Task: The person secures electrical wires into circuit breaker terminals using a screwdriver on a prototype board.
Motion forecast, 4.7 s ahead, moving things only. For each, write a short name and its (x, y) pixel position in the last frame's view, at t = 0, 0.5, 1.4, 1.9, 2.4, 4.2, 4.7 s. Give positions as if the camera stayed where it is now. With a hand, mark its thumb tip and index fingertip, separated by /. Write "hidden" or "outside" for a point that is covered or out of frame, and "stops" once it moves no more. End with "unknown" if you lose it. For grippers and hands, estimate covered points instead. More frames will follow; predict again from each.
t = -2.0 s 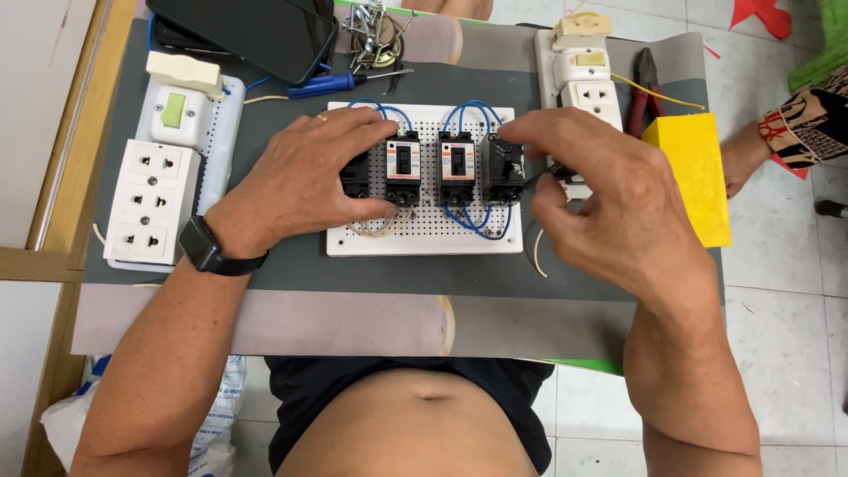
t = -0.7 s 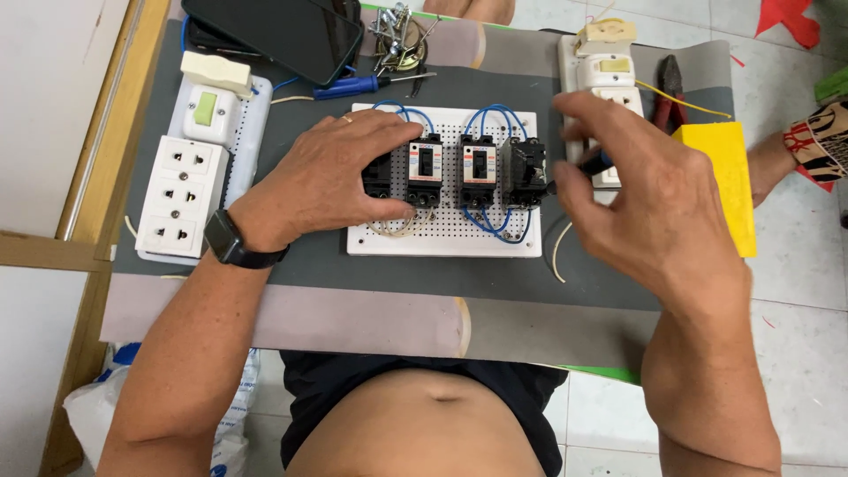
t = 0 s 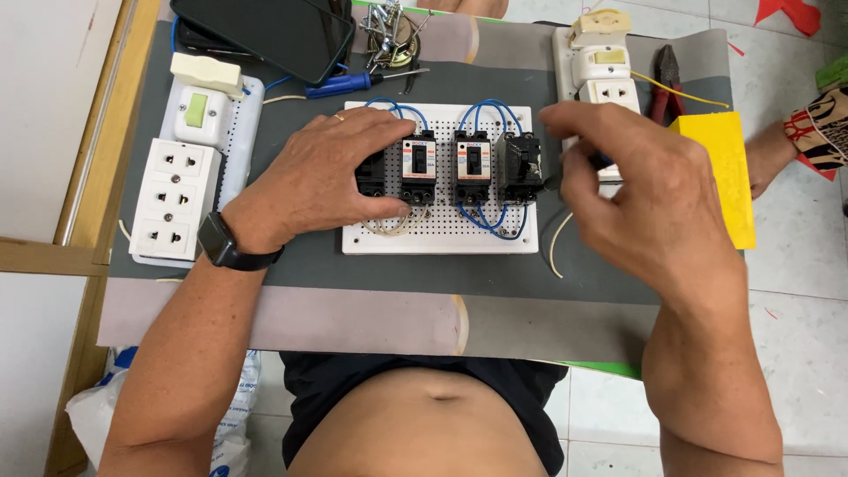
right hand: (577, 158)/(552, 117) (561, 153)/(548, 111) (589, 164)/(567, 98) (579, 174)/(549, 119) (565, 142)/(551, 118) (577, 162)/(549, 128) (578, 169)/(550, 123)

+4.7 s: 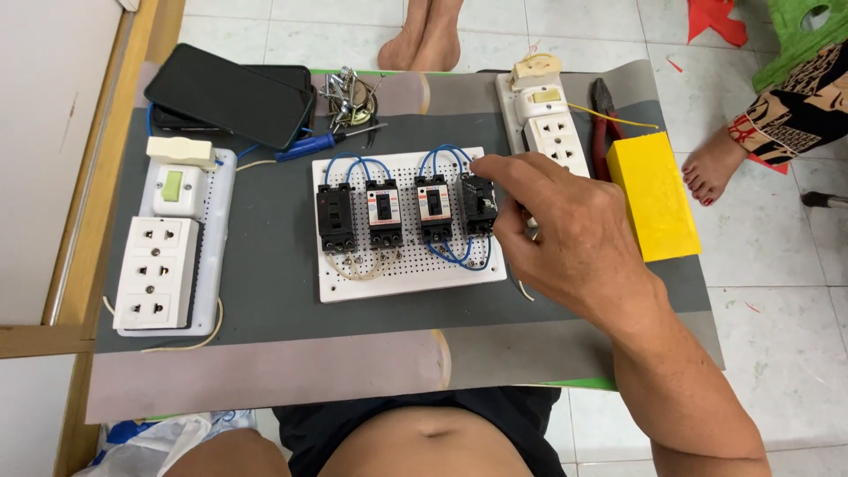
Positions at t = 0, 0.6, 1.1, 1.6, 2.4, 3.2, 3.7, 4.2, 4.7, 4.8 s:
left hand: (257, 443)/(205, 323) (400, 248)/(403, 179) (399, 245)/(395, 184) (393, 252)/(399, 186) (399, 248)/(401, 186) (402, 253)/(405, 194) (404, 253)/(404, 195) (400, 259)/(416, 188) (407, 272)/(416, 201) (409, 271)/(416, 202)
right hand: (515, 200)/(482, 165) (500, 197)/(469, 168) (504, 187)/(483, 166) (512, 187)/(497, 148) (518, 180)/(497, 153) (516, 203)/(482, 169) (511, 174)/(506, 151) (516, 200)/(492, 152) (505, 188)/(500, 155) (513, 201)/(492, 150)

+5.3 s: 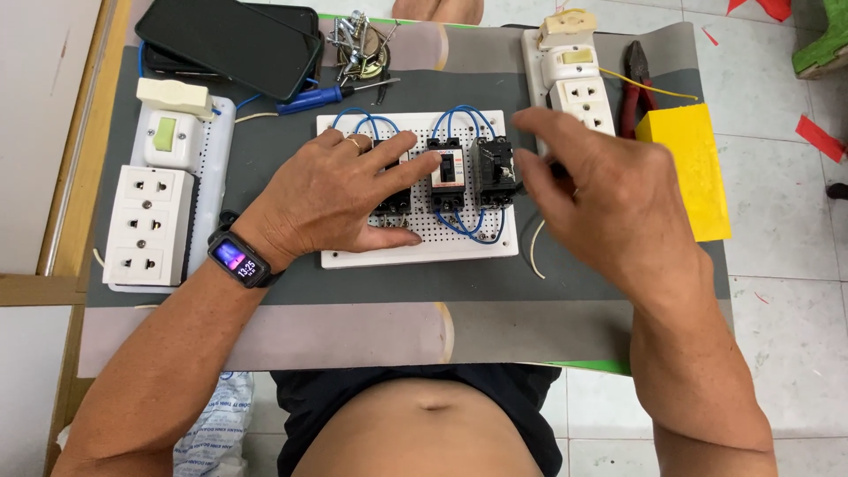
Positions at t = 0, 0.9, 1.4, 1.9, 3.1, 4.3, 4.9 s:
left hand: (416, 237)/(429, 153) (416, 213)/(420, 136) (414, 212)/(417, 139) (416, 212)/(416, 145) stops
right hand: (534, 159)/(527, 118) (545, 169)/(525, 100) (531, 152)/(530, 101) (535, 167)/(525, 104) (541, 169)/(514, 128) (532, 154)/(525, 119) (537, 174)/(511, 137)

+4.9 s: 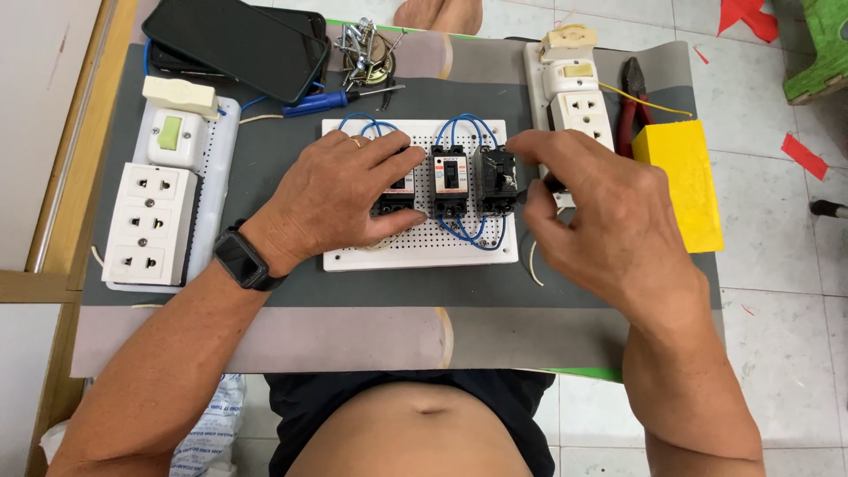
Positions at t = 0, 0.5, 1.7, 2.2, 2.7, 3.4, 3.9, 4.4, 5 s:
dark-handled screwdriver: (551, 183) (569, 181) (568, 177) (545, 190) (560, 176) (560, 189) (567, 178) (549, 187) (558, 188)
right hand: (543, 180)/(520, 143) (545, 158)/(551, 139) (546, 159)/(540, 125) (533, 186)/(508, 142) (536, 160)/(527, 130) (541, 172)/(534, 145) (533, 167)/(546, 135) (538, 183)/(519, 135) (538, 167)/(536, 140)

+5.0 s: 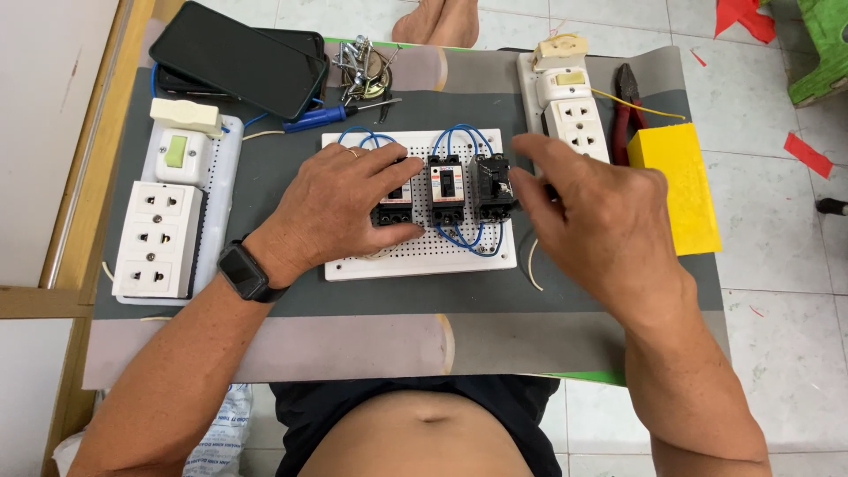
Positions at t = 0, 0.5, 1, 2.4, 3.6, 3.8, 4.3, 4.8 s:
dark-handled screwdriver: (550, 191) (554, 188) (553, 190) (539, 185) (534, 173) (538, 162) stops
left hand: (412, 230)/(418, 165) (412, 229)/(416, 166) (413, 229)/(416, 165) (411, 230)/(417, 164) (412, 231)/(415, 166) (410, 224)/(411, 161) (402, 221)/(405, 152) (402, 223)/(404, 154)
right hand: (530, 171)/(526, 146) (520, 175)/(527, 134) (530, 171)/(531, 150) (522, 166)/(514, 130) (520, 170)/(512, 143) (530, 158)/(511, 122) (526, 150)/(515, 127) (532, 155)/(506, 122)

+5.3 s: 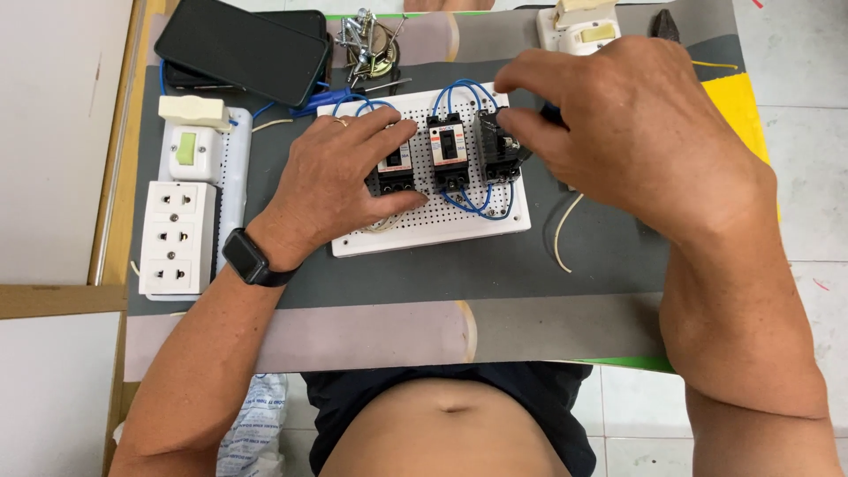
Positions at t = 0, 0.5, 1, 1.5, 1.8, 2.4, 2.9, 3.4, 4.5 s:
dark-handled screwdriver: (549, 117) (542, 127) (540, 121) (544, 118) (546, 114) (528, 126) (531, 122) (546, 114) (535, 119)
right hand: (525, 114)/(514, 73) (540, 133)/(491, 81) (521, 115)/(514, 85) (529, 130)/(501, 80) (520, 112)/(523, 94) (531, 127)/(483, 89) (508, 120)/(496, 77) (524, 108)/(522, 89) (518, 116)/(501, 86)

